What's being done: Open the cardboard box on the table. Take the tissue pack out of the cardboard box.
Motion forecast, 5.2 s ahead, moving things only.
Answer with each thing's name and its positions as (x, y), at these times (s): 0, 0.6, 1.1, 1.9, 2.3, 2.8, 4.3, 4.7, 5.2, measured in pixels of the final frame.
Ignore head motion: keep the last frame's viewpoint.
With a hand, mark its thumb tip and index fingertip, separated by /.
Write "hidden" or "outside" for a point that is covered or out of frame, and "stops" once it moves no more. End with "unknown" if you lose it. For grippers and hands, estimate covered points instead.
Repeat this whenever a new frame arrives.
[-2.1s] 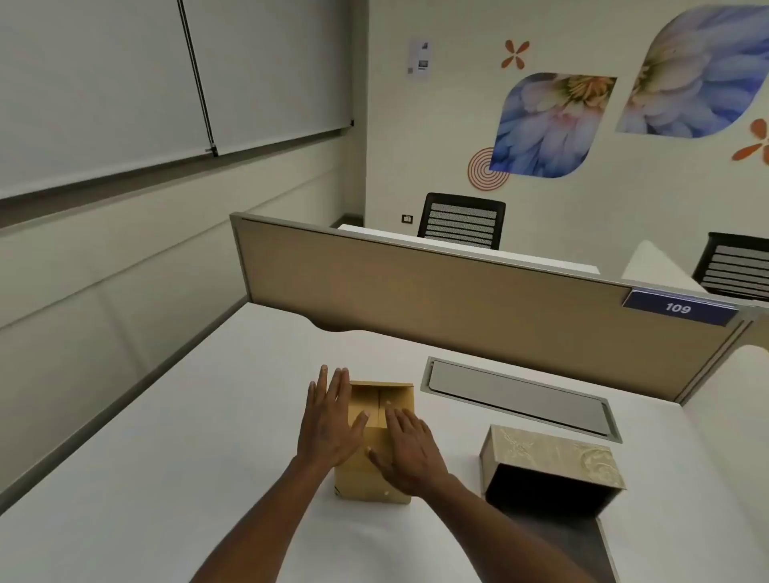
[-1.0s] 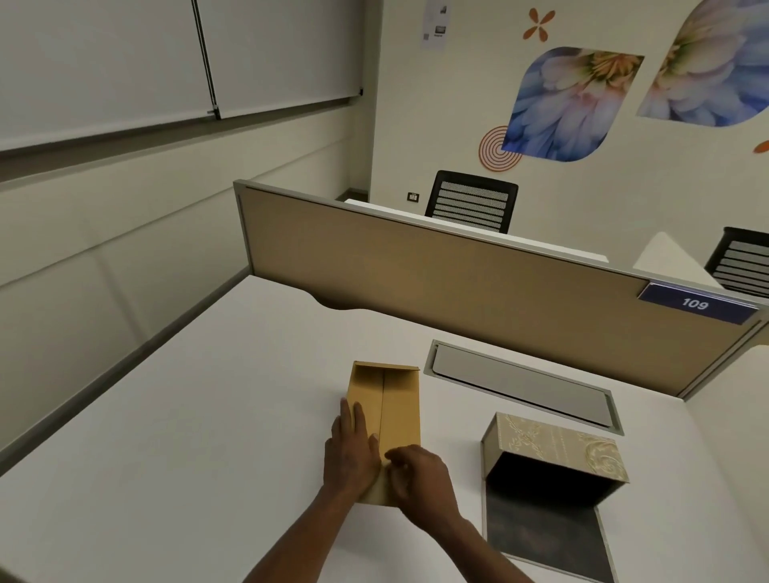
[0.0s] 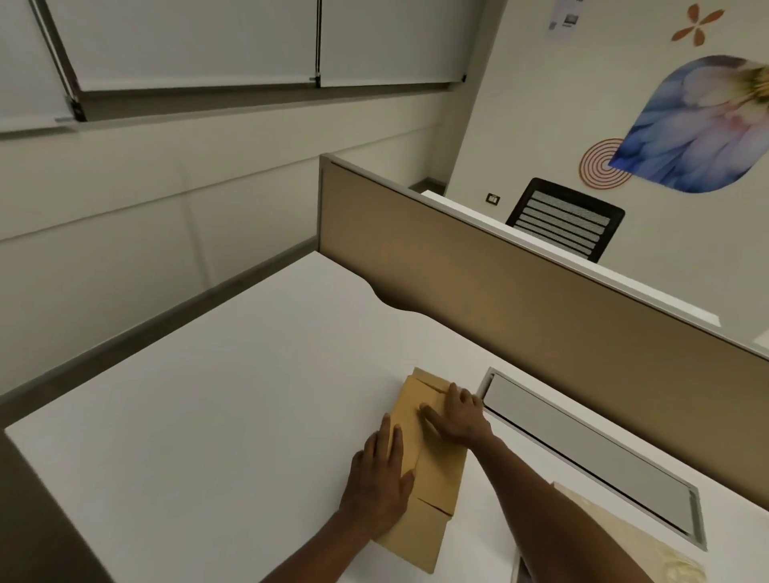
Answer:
brown cardboard box: (423, 466) (427, 473) (436, 470) (433, 467) (435, 467) (427, 463) (436, 467) stops
left hand: (416, 469)/(399, 426) (432, 478)/(401, 423) (435, 453)/(411, 415) (400, 441)/(386, 413) (398, 445)/(387, 415) stops
right hand: (420, 407)/(454, 383) (435, 403)/(450, 406) (465, 402)/(464, 392) (511, 407)/(494, 397) (511, 448)/(518, 446) (472, 445)/(467, 457) (421, 415)/(442, 423) (413, 426)/(428, 450) (416, 424)/(424, 447)

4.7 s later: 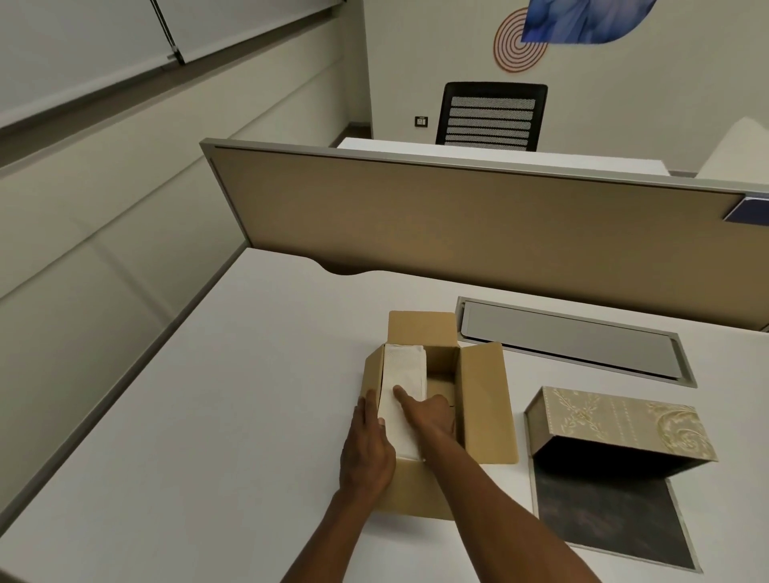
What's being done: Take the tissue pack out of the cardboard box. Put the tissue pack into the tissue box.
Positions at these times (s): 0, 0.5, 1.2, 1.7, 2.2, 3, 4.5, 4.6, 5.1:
white tissue pack: (402, 400) (403, 401) (402, 404) (405, 404) (408, 405) (450, 406) outside outside outside
left hand: (383, 419)/(367, 389) (382, 417)/(368, 388) (386, 419)/(366, 389) (390, 417)/(367, 388) (404, 422)/(368, 384) (433, 422)/(388, 377) (609, 484)/(561, 436) (613, 489)/(566, 438) (655, 532)/(593, 462)
right hand: (395, 388)/(420, 403) (397, 384)/(415, 400) (398, 383)/(421, 399) (396, 382)/(405, 397) (397, 396)/(408, 399) (434, 368)/(434, 368) (744, 472)/(721, 458) outside/(734, 465) outside/(733, 503)

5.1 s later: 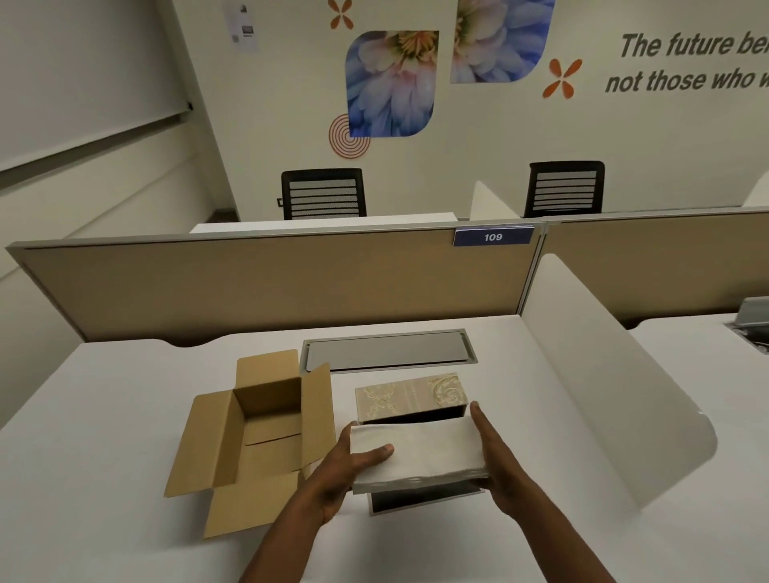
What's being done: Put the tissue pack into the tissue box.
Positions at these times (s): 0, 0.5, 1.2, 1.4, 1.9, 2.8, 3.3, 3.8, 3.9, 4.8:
white tissue pack: (418, 454) (438, 466) (432, 431) (430, 431) (428, 428) (428, 426) (431, 420) (427, 421) (425, 420) (432, 422)
left hand: (394, 451)/(374, 426) (410, 472)/(407, 473) (401, 449)/(384, 448) (384, 441)/(355, 453) (398, 458)/(379, 450) (396, 454)/(379, 455) (400, 454)/(381, 424) (415, 461)/(405, 432) (414, 464)/(396, 432) (395, 465)/(374, 433)
right hand: (474, 407)/(457, 421) (470, 435)/(465, 463) (453, 429)/(456, 443) (454, 431)/(459, 444) (447, 439)/(460, 442) (449, 445)/(464, 444) (459, 441)/(480, 426) (422, 462)/(421, 431) (423, 465)/(423, 432) (446, 454)/(469, 415)

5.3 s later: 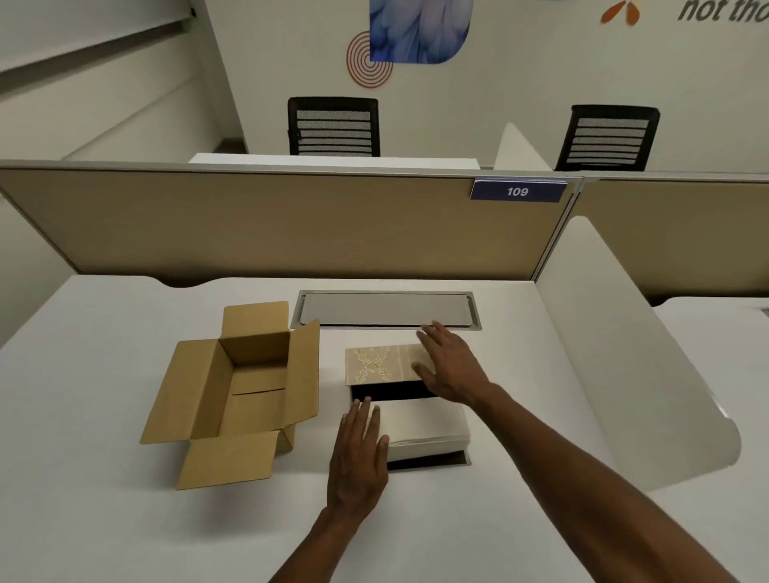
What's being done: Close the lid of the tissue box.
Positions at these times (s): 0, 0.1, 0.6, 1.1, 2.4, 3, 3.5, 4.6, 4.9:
beige patterned tissue box: (402, 375) (404, 374) (403, 374) (405, 381) (408, 414) (408, 418) (409, 424) stops
left hand: (384, 436)/(377, 409) (379, 435)/(367, 414) (381, 437)/(353, 411) (382, 456)/(342, 443) (386, 443)/(358, 448) (386, 452)/(356, 448) (380, 459)/(340, 450) (394, 459)/(390, 412) (388, 461)/(393, 413)
right hand: (415, 363)/(420, 330) (402, 366)/(406, 332) (387, 390)/(395, 345) (394, 406)/(393, 351) (389, 417)/(396, 395) (385, 433)/(403, 407) (382, 457)/(412, 427) (401, 459)/(408, 418) (412, 460)/(413, 420)

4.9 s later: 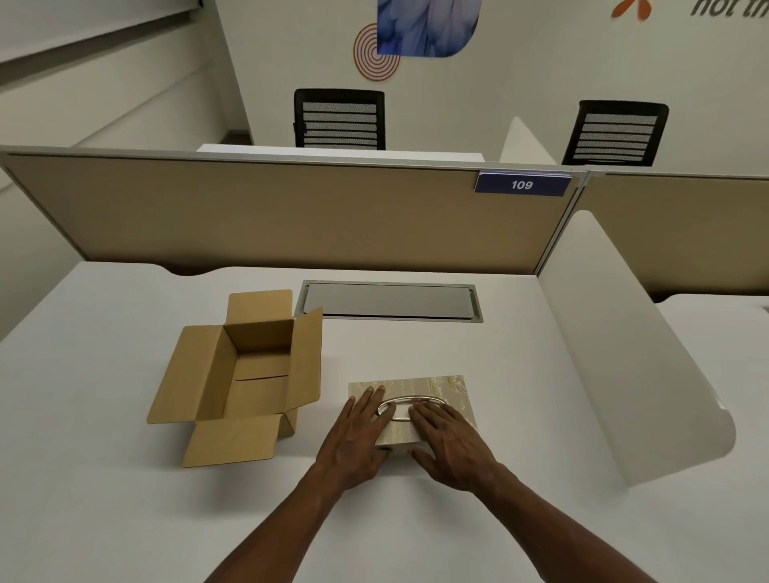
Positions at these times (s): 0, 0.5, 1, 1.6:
beige patterned tissue box: (411, 414) (410, 416) (413, 417) (418, 428)
left hand: (389, 447)/(394, 400) (388, 452)/(373, 394) (386, 431)/(353, 402) (388, 444)/(361, 417)
right hand: (411, 446)/(413, 407) (433, 443)/(445, 397) (460, 424)/(454, 421) (469, 440)/(461, 438)

